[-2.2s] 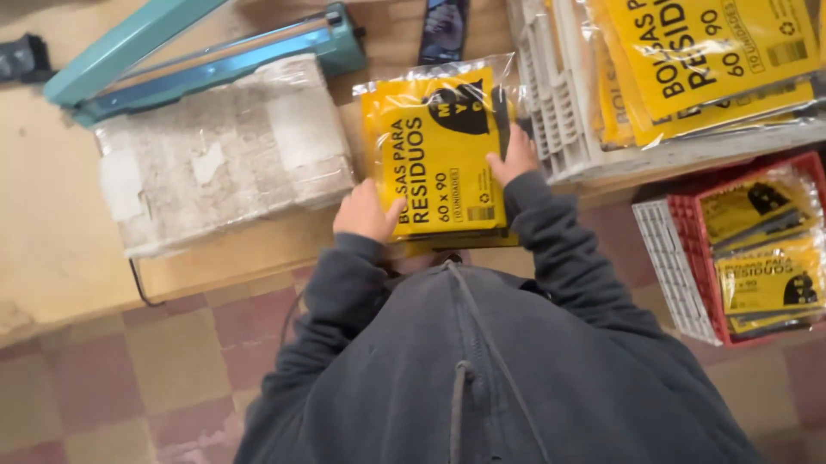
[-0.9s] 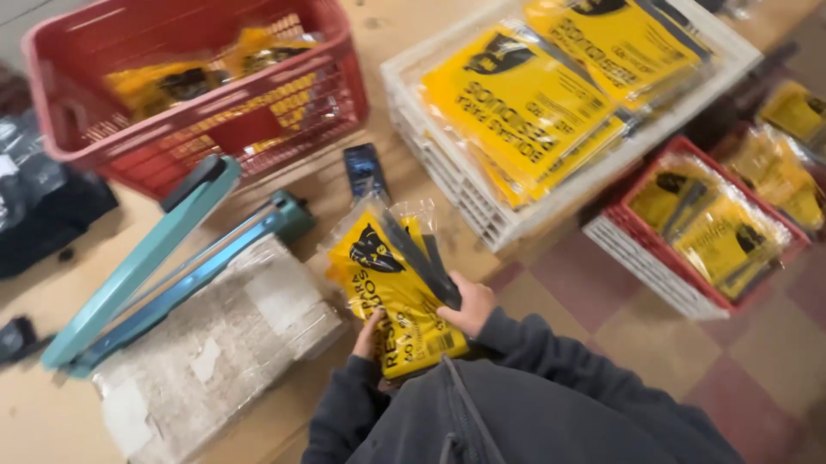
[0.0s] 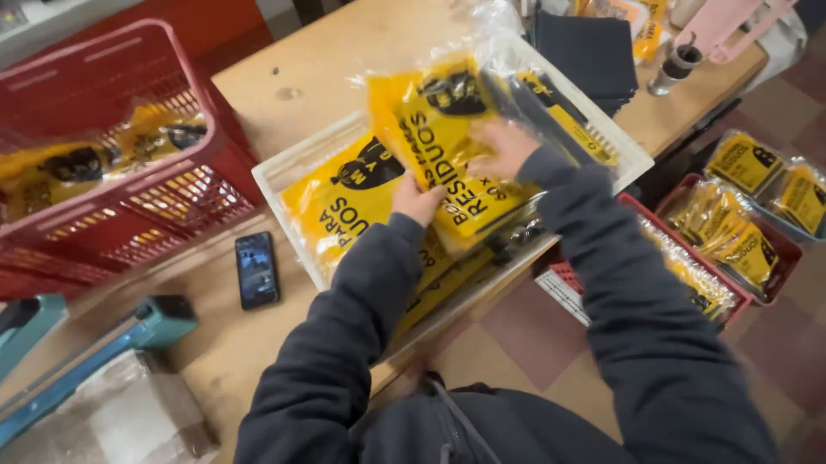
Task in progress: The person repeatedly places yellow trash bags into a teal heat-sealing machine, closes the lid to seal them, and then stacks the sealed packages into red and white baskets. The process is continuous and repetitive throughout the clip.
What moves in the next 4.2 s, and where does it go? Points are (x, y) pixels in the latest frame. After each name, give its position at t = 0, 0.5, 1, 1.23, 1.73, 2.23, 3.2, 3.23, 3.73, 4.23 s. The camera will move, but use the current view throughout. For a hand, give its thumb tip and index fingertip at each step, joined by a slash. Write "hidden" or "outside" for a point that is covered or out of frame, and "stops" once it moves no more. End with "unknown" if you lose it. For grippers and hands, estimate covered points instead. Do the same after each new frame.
stack of yellow trash bag packs: (452, 148) (458, 141) (384, 138) hidden hidden hidden hidden hidden hidden hidden
red plastic basket: (110, 161) (110, 161) (110, 161) (89, 173) (44, 173) outside (12, 174) (12, 173) outside outside
bunch of yellow trash bag packs: (161, 139) (161, 139) (161, 139) (161, 139) (161, 139) (254, 164) (207, 172) (200, 168) (82, 263) outside
left hand: (438, 185)/(430, 177) (318, 333)/(301, 306) (91, 413)/(84, 403) outside (51, 241)/(33, 248) (27, 241)/(18, 249) (35, 234)/(20, 250) (33, 235)/(21, 250) (5, 221)/outside outside
right hand: (472, 165)/(477, 115) (448, 167)/(457, 127) (189, 169)/(194, 140) (154, 217)/(170, 185) (178, 168)/(198, 172) (242, 120)/(264, 112) (180, 114)/(207, 112) (173, 111)/(200, 108) unknown

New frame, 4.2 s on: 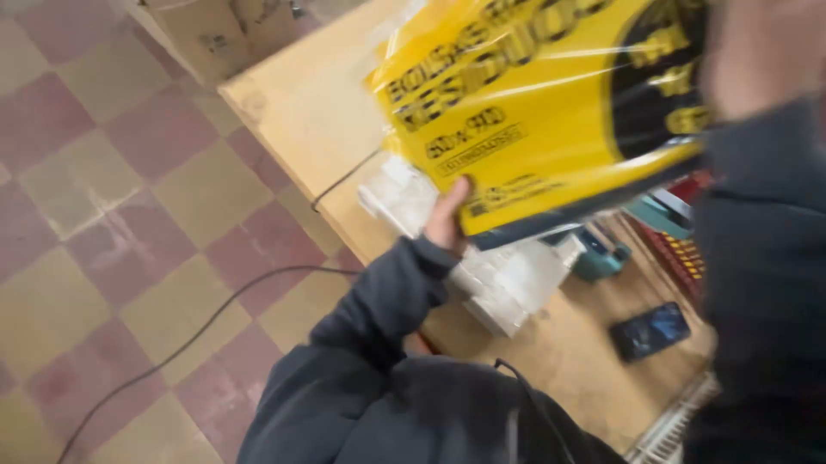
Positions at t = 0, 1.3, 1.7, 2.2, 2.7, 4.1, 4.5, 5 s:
red plastic basket: (678, 251) outside outside (820, 136) (820, 148) (642, 103) stops
bunch of yellow trash bag packs: (549, 110) (356, 93) (356, 93) (356, 93) (356, 93) (356, 93) hidden hidden
bunch of yellow trash bag packs: (700, 123) (700, 123) (700, 123) (663, 138) (674, 132) (560, 17) (385, 57) (374, 89)
left hand: (466, 183)/(483, 160) (688, 149)/(685, 122) (684, 177)/(673, 152) (689, 178)/(687, 150) (668, 179)/(673, 157) (492, 90)/(495, 62) (352, 107)/(343, 100) (387, 103)/(361, 86)
right hand: (739, 17)/(732, 1) (796, 242)/(797, 248) (704, 180)/(712, 189) (710, 149)/(709, 173) (725, 136)/(729, 150) outside (486, 37)/(500, 29) outside

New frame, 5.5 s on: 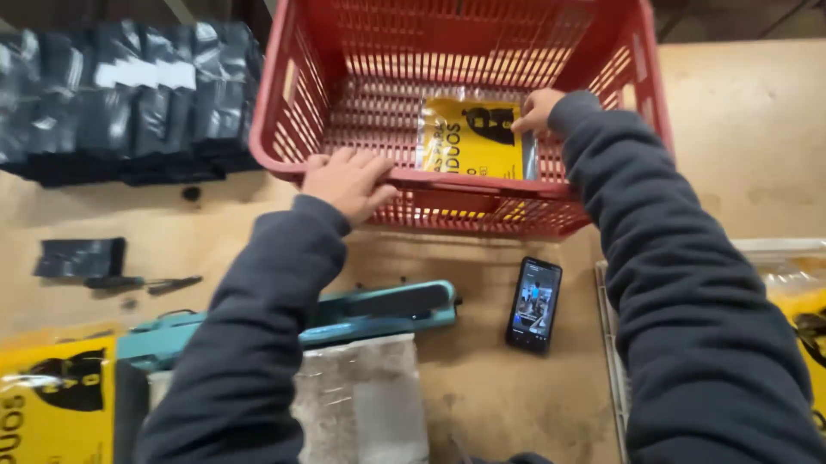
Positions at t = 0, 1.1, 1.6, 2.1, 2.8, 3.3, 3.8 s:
red plastic basket: (458, 103) (436, 106) hidden hidden hidden hidden hidden
teal heat sealer: (303, 322) (303, 322) (303, 322) (303, 322) (303, 322) (303, 322) (336, 281)
yellow trash bag pack: (475, 139) (479, 142) (430, 202) (265, 407) (330, 386) (329, 378) (328, 367)
left hand: (392, 186)/(386, 161) (400, 183)/(389, 178) unknown
right hand: (511, 129)/(526, 124) (513, 121)/(525, 100) unknown

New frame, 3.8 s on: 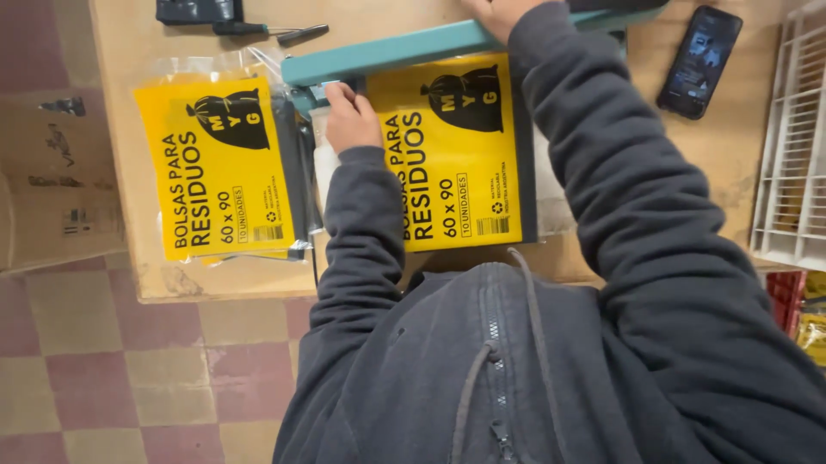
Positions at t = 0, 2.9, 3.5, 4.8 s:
teal heat sealer: (465, 45) hidden (445, 56) (445, 56)
yellow trash bag pack: (445, 152) (450, 144) (446, 150) (620, 224)
left hand: (356, 97)/(351, 99) (380, 102)/(377, 118) (391, 98)/(376, 114) (607, 149)/(609, 150)

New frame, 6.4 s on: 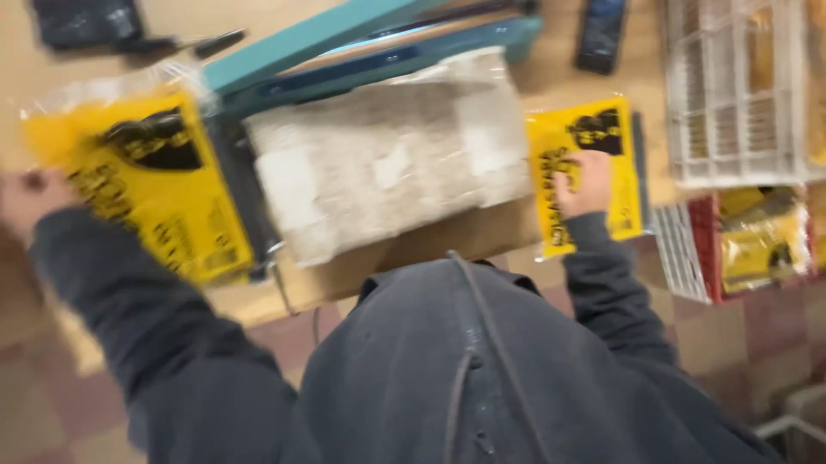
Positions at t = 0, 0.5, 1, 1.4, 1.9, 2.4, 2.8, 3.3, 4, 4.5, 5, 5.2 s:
teal heat sealer: (368, 54) (368, 54) (368, 54) (368, 54) (368, 54) (375, 32) (367, 37) (385, 43) (384, 39) (382, 29) (386, 24) (386, 24)
yellow trash bag pack: (587, 174) (601, 152) stops
yellow trash bag pack: (148, 187) (256, 166) (410, 168) (409, 155) (403, 128) (402, 134) (402, 131) (401, 136) (401, 136) (401, 136) (390, 129) (441, 144)
left hand: (48, 171)/(48, 174) (179, 240)/(172, 249) (321, 148)/(315, 157) (305, 106)/(299, 113) (297, 79)/(291, 90) (291, 88)/(289, 93) (336, 116)/(326, 125) (183, 174)/(176, 185) (63, 186)/(76, 194) (75, 185)/(83, 199) (79, 169)/(69, 191) (83, 187)/(65, 209)
right hand: (562, 172)/(570, 160) (428, 184)/(430, 133) (456, 119)/(460, 102) (454, 51)/(457, 56) (443, 14)/(446, 10) outside outside/(396, 7) outside/(408, 4) outside/(404, 4) (402, 49)/outside (446, 109)/(460, 90) (498, 135)/(504, 128)

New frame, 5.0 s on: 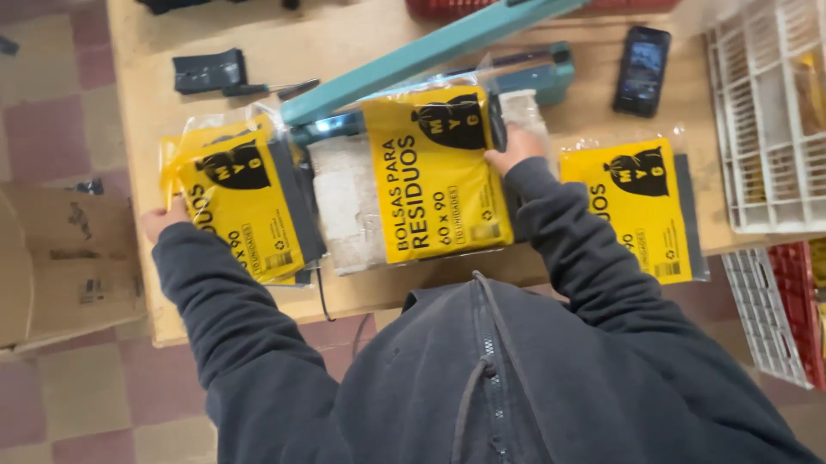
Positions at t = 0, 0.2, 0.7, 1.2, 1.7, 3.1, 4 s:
teal heat sealer: (426, 71) (426, 71) (426, 71) (426, 71) (426, 71) (436, 70) (443, 91)
yellow trash bag pack: (436, 171) (484, 187) (642, 205) stops
yellow trash bag pack: (239, 200) (240, 207) (292, 176) (451, 177) (449, 175) (444, 167) (443, 169)
yellow trash bag pack: hidden hidden hidden (230, 190) (230, 190) (230, 190) (250, 197)
left hand: (184, 194)/(173, 211) (183, 208)/(168, 225) (232, 193)/(227, 190) (356, 181)/(334, 169) (385, 175)/(353, 166) (350, 128)/(340, 125) (178, 180)/(163, 190)
right hand: (488, 155)/(503, 139) (539, 180)/(546, 174) (582, 174)/(605, 142) (506, 156)/(523, 120) (496, 139)/(508, 114) (426, 36)/(443, 37) (449, 46)/(464, 60)

